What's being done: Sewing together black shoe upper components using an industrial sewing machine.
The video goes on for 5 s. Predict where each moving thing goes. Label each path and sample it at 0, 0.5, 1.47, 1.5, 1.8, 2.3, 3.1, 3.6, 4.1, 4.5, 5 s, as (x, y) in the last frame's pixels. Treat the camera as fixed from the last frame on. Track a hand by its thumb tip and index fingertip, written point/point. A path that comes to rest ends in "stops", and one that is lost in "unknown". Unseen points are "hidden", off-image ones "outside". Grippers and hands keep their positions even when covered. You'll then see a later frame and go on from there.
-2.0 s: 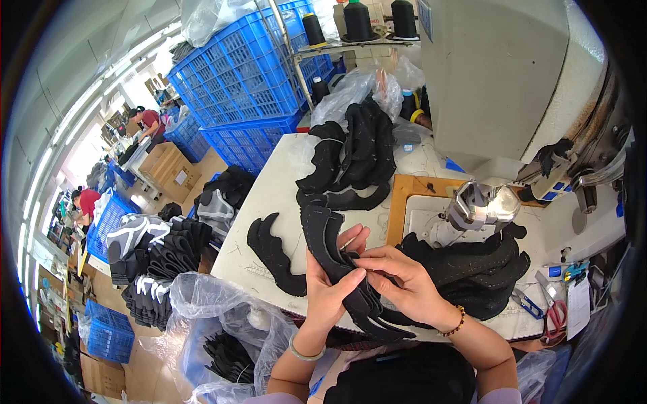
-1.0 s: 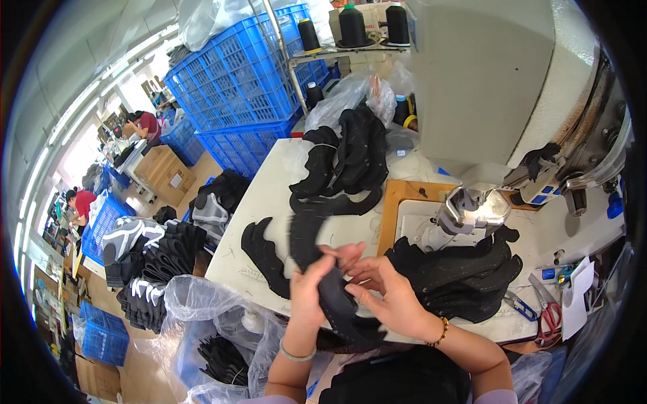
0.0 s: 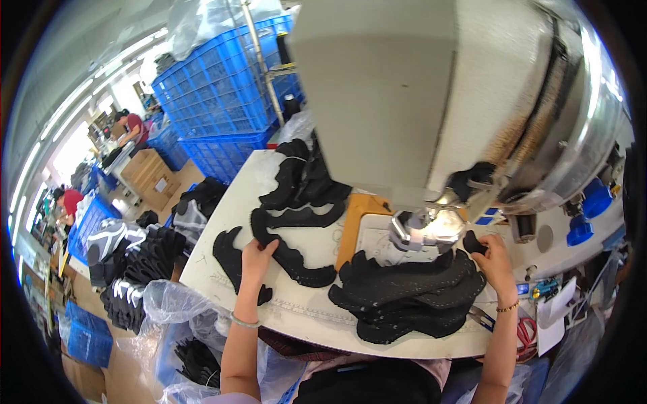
long scalloped black shoe piece: (233, 265) (237, 275) (221, 274) (225, 265) (375, 290) (416, 273) (428, 253) stops
small black fabric tab: (472, 242) (473, 246) (493, 260) (485, 263) (395, 321) (408, 259) (417, 241) stops
left hand: (277, 241)/(269, 247) (238, 262)/(215, 262) (214, 250)/(217, 249) (216, 247)/(218, 243) (378, 306)/(385, 292) (403, 274)/(409, 237) (401, 271)/(407, 249) (381, 262)/(402, 246) (385, 262)/(403, 245) (390, 262)/(402, 241) (391, 260)/(401, 243)
right hand: (475, 258)/(481, 244) (480, 252)/(484, 245) (501, 272)/(503, 261) (489, 279)/(492, 266) (407, 318)/(413, 308) (424, 280)/(430, 262) (444, 263)/(436, 252) (435, 271)/(429, 252) (436, 269)/(425, 247) (436, 272)/(427, 251) (437, 274)/(428, 254)

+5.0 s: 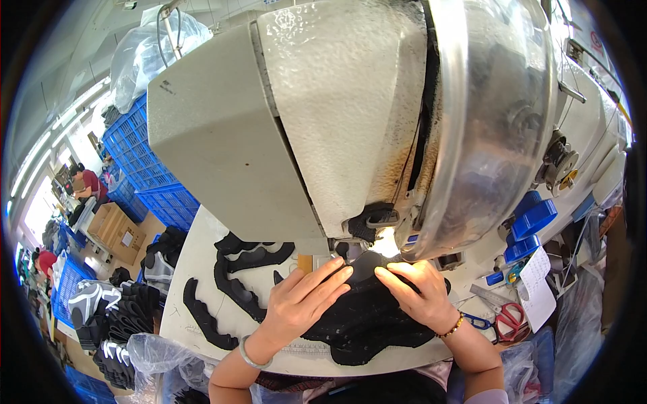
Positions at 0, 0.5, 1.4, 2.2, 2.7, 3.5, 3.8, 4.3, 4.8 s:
left hand: (342, 287)/(346, 270) (349, 284)/(348, 267) (352, 282)/(355, 274) (359, 275)/(352, 258) (356, 273)/(353, 259) (361, 276)/(356, 264) (359, 275)/(356, 261) (358, 278)/(358, 263) (341, 284)/(356, 264)
right hand: (393, 289)/(376, 274) (392, 286)/(378, 269) (388, 286)/(376, 280) (387, 282)/(372, 265) (382, 279)/(371, 265) (400, 267)/(386, 257) (385, 277)/(375, 260) (390, 276)/(376, 264) (391, 297)/(393, 289)

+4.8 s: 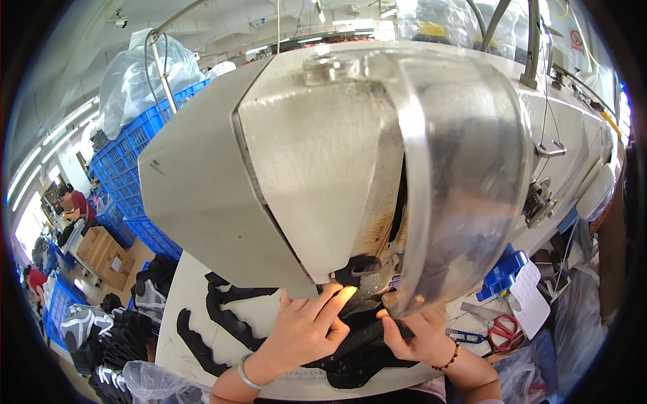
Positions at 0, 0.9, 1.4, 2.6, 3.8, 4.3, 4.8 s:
small black fabric tab: (368, 286) (352, 288) hidden (355, 281) stops
left hand: (335, 313)/(348, 294) (315, 320)/(335, 296) (315, 321)/(335, 296) (341, 323)/(350, 298) (339, 322)/(350, 302) (337, 324)/(349, 307) (337, 319)/(350, 300)
right hand: (384, 323)/(386, 316) (336, 316)/(335, 332) (336, 314)/(331, 340) (355, 320)/(347, 323) (371, 332)/(360, 326) (374, 330)/(359, 325) (376, 327)/(360, 321)

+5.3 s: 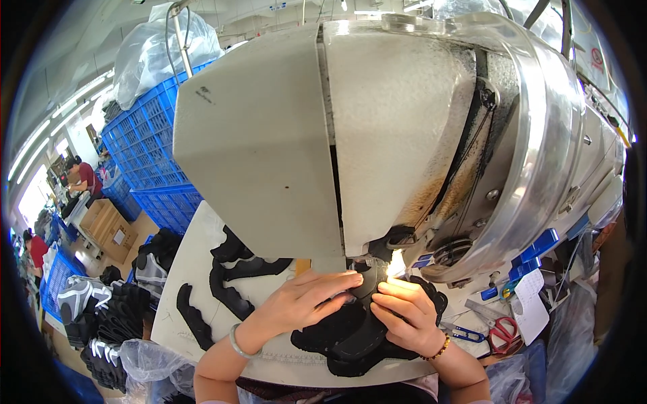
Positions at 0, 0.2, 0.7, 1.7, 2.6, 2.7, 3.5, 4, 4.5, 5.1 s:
long scalloped black shoe piece: (368, 283) (370, 281) (369, 280) (370, 279) (377, 282) (377, 280) (366, 270) (360, 268) stops
left hand: (346, 297)/(358, 277) (349, 296)/(358, 279) (351, 297)/(359, 288) (346, 296)/(359, 282) (355, 292)/(361, 277) (354, 290)/(361, 276) (351, 288)/(355, 277) (359, 288)/(364, 280) (358, 289)/(361, 282) (349, 288)/(353, 270)
right hand: (383, 318)/(373, 306) (376, 309)/(372, 309) (375, 313)/(377, 312) (382, 310)/(380, 309) (392, 315)/(378, 301) (394, 313)/(380, 301) (396, 307)/(388, 292) (402, 308)/(391, 285) (406, 292)/(405, 272) (406, 291)/(409, 270)

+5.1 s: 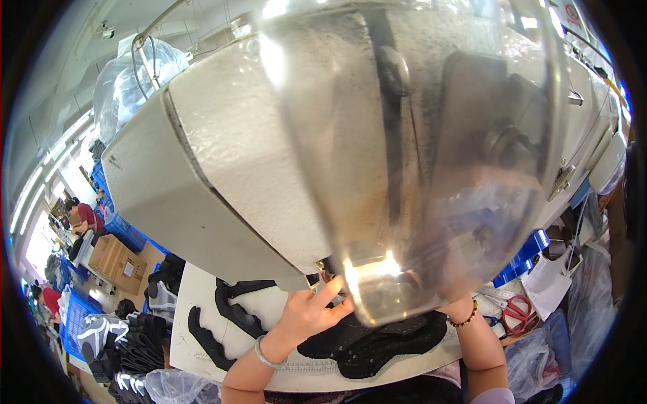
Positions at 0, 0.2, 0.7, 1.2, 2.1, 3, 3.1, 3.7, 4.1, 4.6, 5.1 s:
long scalloped black shoe piece: (351, 267) (352, 266) (353, 264) (351, 263) (347, 266) (346, 253) (343, 252) (341, 373) (359, 325) (361, 327) (352, 346)
small black fabric tab: hidden hidden hidden hidden hidden hidden hidden hidden (362, 312) (361, 317) (353, 335)
left hand: (345, 291)/(344, 273) (351, 291)/(349, 274) (355, 288)/(344, 272) (361, 286)/(344, 268) (354, 292)/(343, 275) (328, 256)/(332, 260) (330, 257)/(335, 261) (312, 379)/(335, 364) (348, 337)/(347, 287) (358, 331)/(350, 306) (332, 348)/(331, 338)
right hand: (405, 286)/(404, 264) (405, 286)/(404, 266) (402, 273)/(401, 260) (408, 289)/(391, 271) (407, 295)/(391, 279) (389, 287)/(392, 274) (391, 278)/(397, 263) (348, 373)/(345, 357) (390, 310)/(386, 301) (381, 318)/(377, 308) (396, 308)/(396, 302)

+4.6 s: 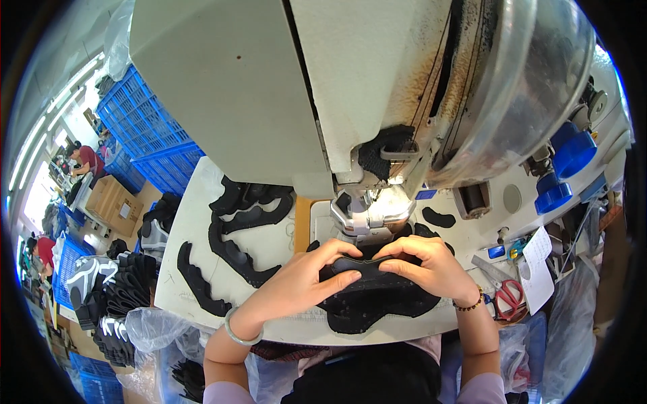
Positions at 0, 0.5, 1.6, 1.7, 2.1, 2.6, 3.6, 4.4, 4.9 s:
long scalloped black shoe piece: (364, 274) (347, 297) (238, 261) stops
small black fabric tab: (362, 265) (349, 285) hidden hidden hidden hidden hidden hidden hidden
long scalloped black shoe piece: (195, 280) (195, 280) (195, 283) (196, 276) (190, 275) (349, 268) (352, 243) (381, 231) (379, 238)
small black fabric tab: (438, 218) (438, 218) (430, 217) (431, 217) (435, 222) (440, 229) (406, 248) (374, 220) (370, 227)
left hand: (357, 280)/(351, 251) (326, 296)/(326, 285) (201, 285)/(184, 281) (199, 281)/(184, 277) (186, 260)/(188, 264) (357, 270)/(356, 245) (334, 237)/(357, 227) (349, 251)/(354, 231) (347, 256)/(350, 240)
right hand: (383, 269)/(380, 257) (401, 258)/(403, 252) (435, 224)/(446, 210) (434, 226)/(442, 207) (433, 226)/(440, 208) (447, 220)/(454, 218) (398, 266)/(386, 250) (401, 244)/(382, 237) (397, 250)/(381, 240)

